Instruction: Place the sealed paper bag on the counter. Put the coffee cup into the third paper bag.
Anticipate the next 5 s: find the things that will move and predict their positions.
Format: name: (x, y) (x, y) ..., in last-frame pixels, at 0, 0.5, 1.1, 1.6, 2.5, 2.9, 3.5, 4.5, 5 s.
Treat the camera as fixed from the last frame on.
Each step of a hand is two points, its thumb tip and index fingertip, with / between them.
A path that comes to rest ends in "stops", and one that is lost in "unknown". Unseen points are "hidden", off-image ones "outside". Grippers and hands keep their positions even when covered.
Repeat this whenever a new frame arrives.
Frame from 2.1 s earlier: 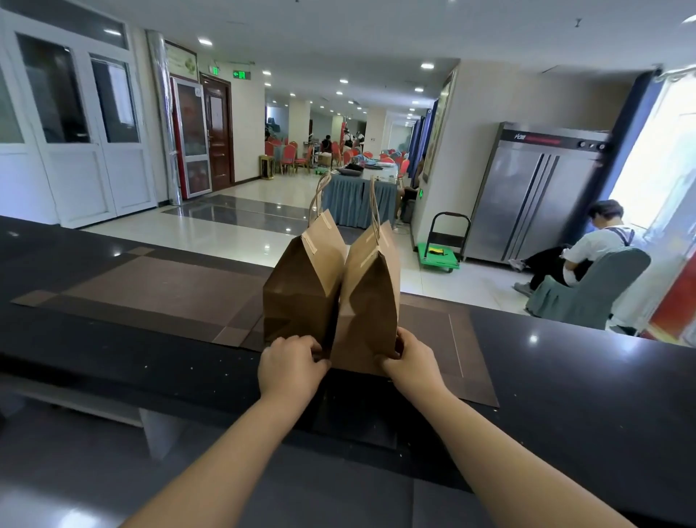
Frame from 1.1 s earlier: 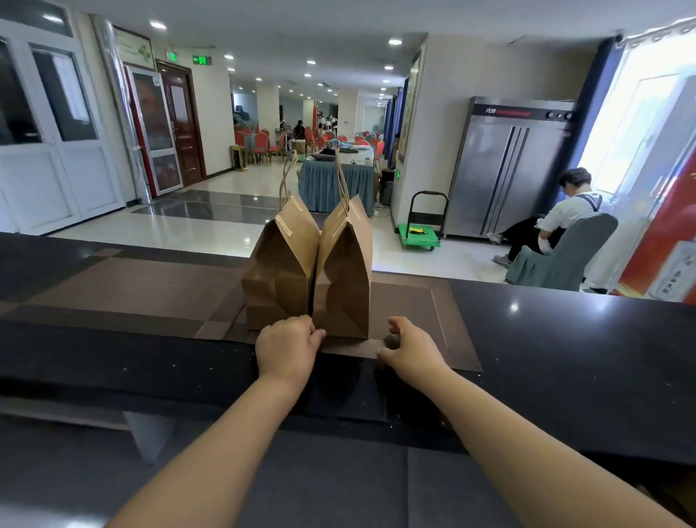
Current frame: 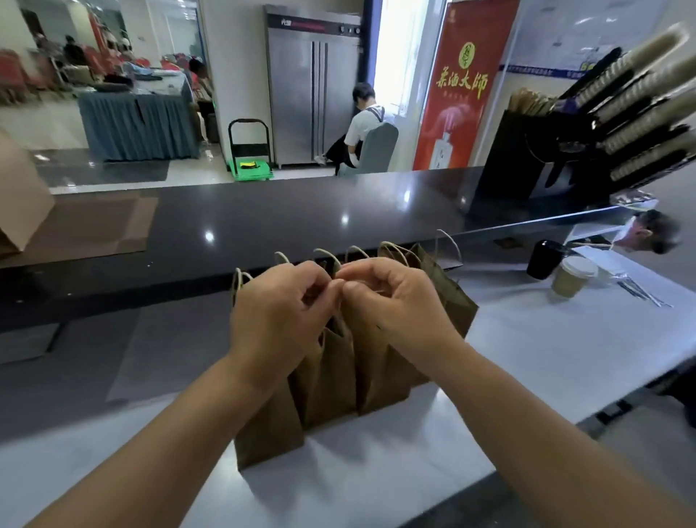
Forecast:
brown paper bag with handles: (444, 305) (429, 319) (412, 322) (524, 323) (531, 293) (516, 296) (531, 294) (529, 294) (540, 297)
brown coffee cup with white lid: (572, 277) (572, 277) (572, 277) (572, 277) (572, 277) (572, 277) (579, 269) (611, 208) (579, 252)
left hand: (340, 280)/(328, 289) (498, 318)/(486, 297) (481, 295)/(485, 308) (572, 295)/(577, 305) (592, 266)/(577, 267) (551, 249)/(552, 248) (569, 265)/(559, 240) (582, 271)/(552, 235) (587, 273)/(560, 233)
right hand: (343, 287)/(336, 275) (575, 347)/(573, 339) (587, 322)/(581, 317) (636, 299)/(633, 294) (600, 241)/(603, 243) (570, 245)/(574, 248) (569, 258)/(566, 248) (620, 205)/(607, 186) (590, 256)/(560, 235)

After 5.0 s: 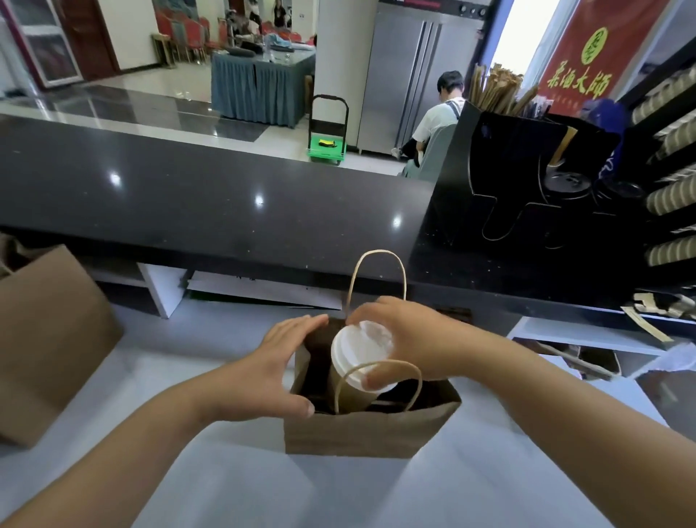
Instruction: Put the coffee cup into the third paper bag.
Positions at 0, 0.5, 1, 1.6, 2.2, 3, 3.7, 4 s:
brown paper bag with handles: (364, 408) (354, 401) (357, 395) (356, 396) (365, 398) (380, 398) (391, 414) (382, 418)
brown coffee cup with white lid: (360, 365) (359, 374) (349, 373) (324, 390) (338, 381) stops
black coffee cup with black lid: (453, 342) (453, 342) (453, 342) (453, 342) (453, 342) (448, 351) (478, 289) (410, 344)
left hand: (317, 412)/(332, 314) (314, 416)/(331, 315) (317, 415)/(333, 312) (317, 415)/(333, 312) (317, 414)/(333, 313) (333, 368)/(352, 342) (382, 395)/(363, 327) (364, 406)/(359, 320)
right hand: (357, 382)/(342, 319) (356, 395)/(340, 335) (345, 392)/(347, 345) (345, 408)/(332, 388) (334, 360)/(331, 342) (439, 358)/(455, 314) (479, 295)/(493, 236) (398, 363)/(403, 302)

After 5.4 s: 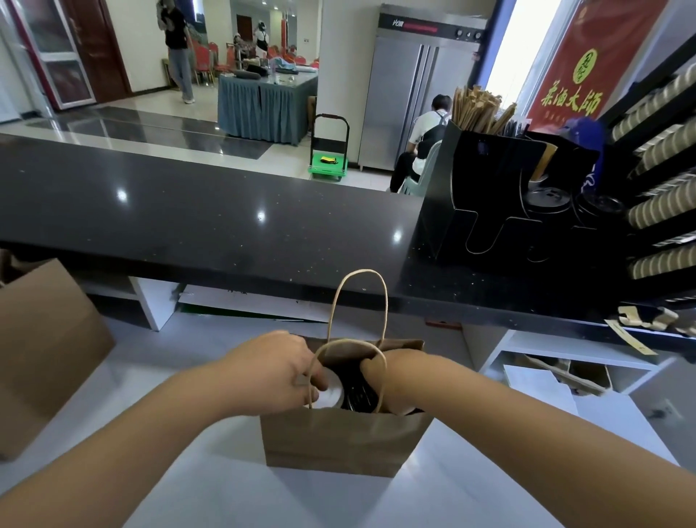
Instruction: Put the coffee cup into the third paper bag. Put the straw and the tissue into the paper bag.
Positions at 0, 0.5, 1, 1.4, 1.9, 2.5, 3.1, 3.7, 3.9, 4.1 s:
brown paper bag with handles: (340, 422) (341, 421) (341, 420) (345, 421) (348, 419) (375, 410) (442, 419) stops
brown coffee cup with white lid: (325, 390) (325, 390) (325, 390) (366, 381) stops
black coffee cup with black lid: (361, 394) (361, 395) (361, 396) (478, 403) stops
pair of wrapped black straws: hidden hidden hidden hidden hidden hidden hidden (620, 489) (628, 480) (621, 422)

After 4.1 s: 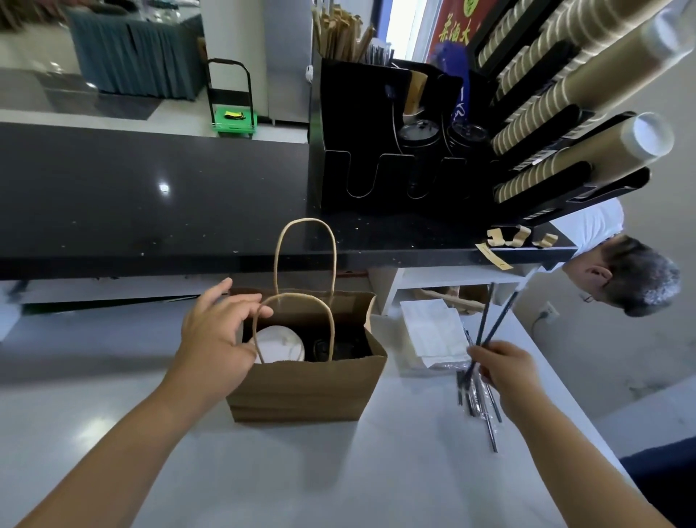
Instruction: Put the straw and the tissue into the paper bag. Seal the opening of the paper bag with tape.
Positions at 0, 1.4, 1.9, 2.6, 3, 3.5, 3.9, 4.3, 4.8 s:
brown paper bag with handles: (310, 370) (296, 373) (302, 370) (299, 372) (291, 380) (293, 372) (293, 368) (293, 370) (306, 367)
white tissue: (435, 331) (435, 331) (433, 317) (373, 268) (274, 350) (282, 337) (282, 337) (282, 337) hidden
left hand: (246, 345)/(270, 312) (242, 341)/(252, 296) (245, 345)/(261, 300) (244, 352)/(252, 297) (248, 352)/(245, 290) (245, 343)/(214, 296) (248, 353)/(240, 333) (250, 359)/(247, 330) (250, 342)/(258, 335)
right hand: (469, 353)/(474, 358) (418, 323)/(420, 319) (428, 340)/(432, 340) (371, 290)/(372, 288) (302, 344)/(301, 342) (360, 298)/(356, 303) (345, 361)/(352, 338) (343, 351)/(351, 338) (352, 339)/(361, 328)

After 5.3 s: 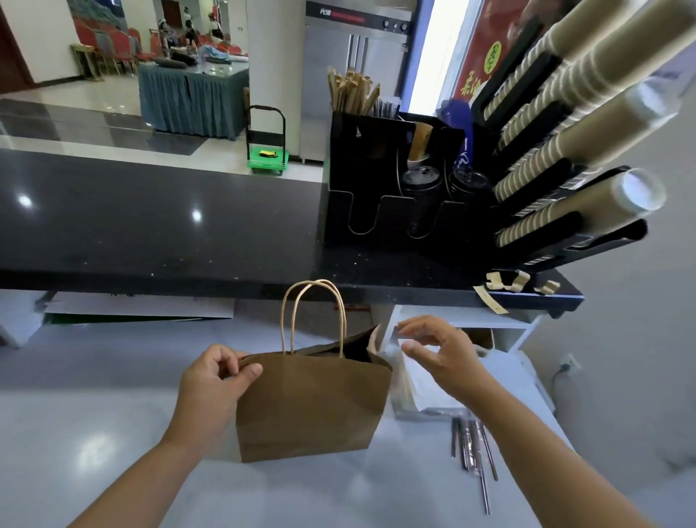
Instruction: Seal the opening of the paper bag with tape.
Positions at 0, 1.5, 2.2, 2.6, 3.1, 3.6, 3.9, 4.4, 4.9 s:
brown paper bag with handles: (311, 401) (308, 396) (284, 408) (283, 403) (286, 404) (285, 405) (287, 406) (291, 408) (294, 410)
strip of tan tape: (495, 281) (458, 248) (249, 344) (256, 349) (258, 353) (257, 361) stops
left hand: (256, 367)/(234, 375) (256, 364)/(254, 359) (254, 366)/(254, 358) (255, 364)/(252, 359) (257, 363)/(248, 362) (260, 362)/(254, 359) (248, 359)/(256, 357) (245, 353)/(258, 361) (244, 354)/(256, 366)
right hand: (398, 343)/(401, 337) (467, 259)/(467, 259) (257, 353)/(250, 344) (262, 363)/(251, 360) (257, 346)/(251, 348) (259, 360)/(263, 367) (259, 366)/(265, 371) (263, 367)/(268, 368) (258, 389)/(259, 372)

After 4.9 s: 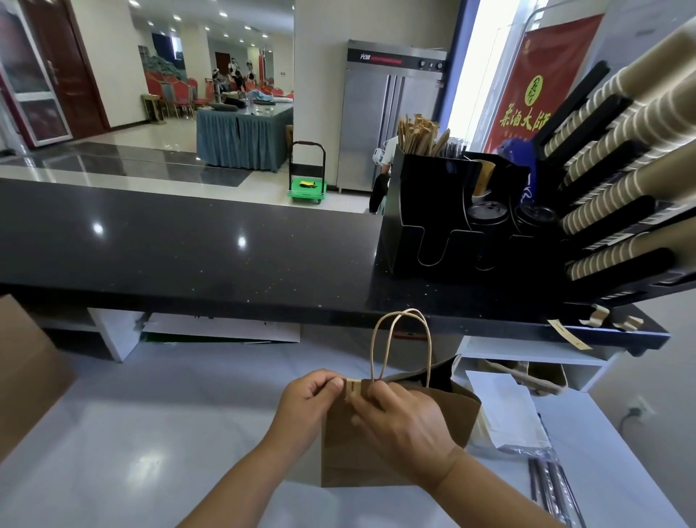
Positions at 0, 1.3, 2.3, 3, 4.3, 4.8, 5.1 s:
brown paper bag with handles: (389, 435) (388, 435) (457, 430) (443, 418) (407, 427) stops
strip of tan tape: (597, 316) (597, 316) (597, 316) (600, 316) (491, 353) (492, 375) (481, 376)
left hand: (338, 378)/(350, 390) (360, 392)/(357, 376) (440, 378)/(436, 348) (479, 377)/(484, 356) (467, 424)/(471, 387) (462, 428)/(448, 377) (464, 413)/(453, 388)
right hand: (357, 412)/(355, 396) (389, 440)/(377, 409) (580, 368)/(566, 354) (596, 320)/(595, 315) (497, 358)/(461, 361) (501, 381)/(465, 381) (492, 382)/(466, 375)

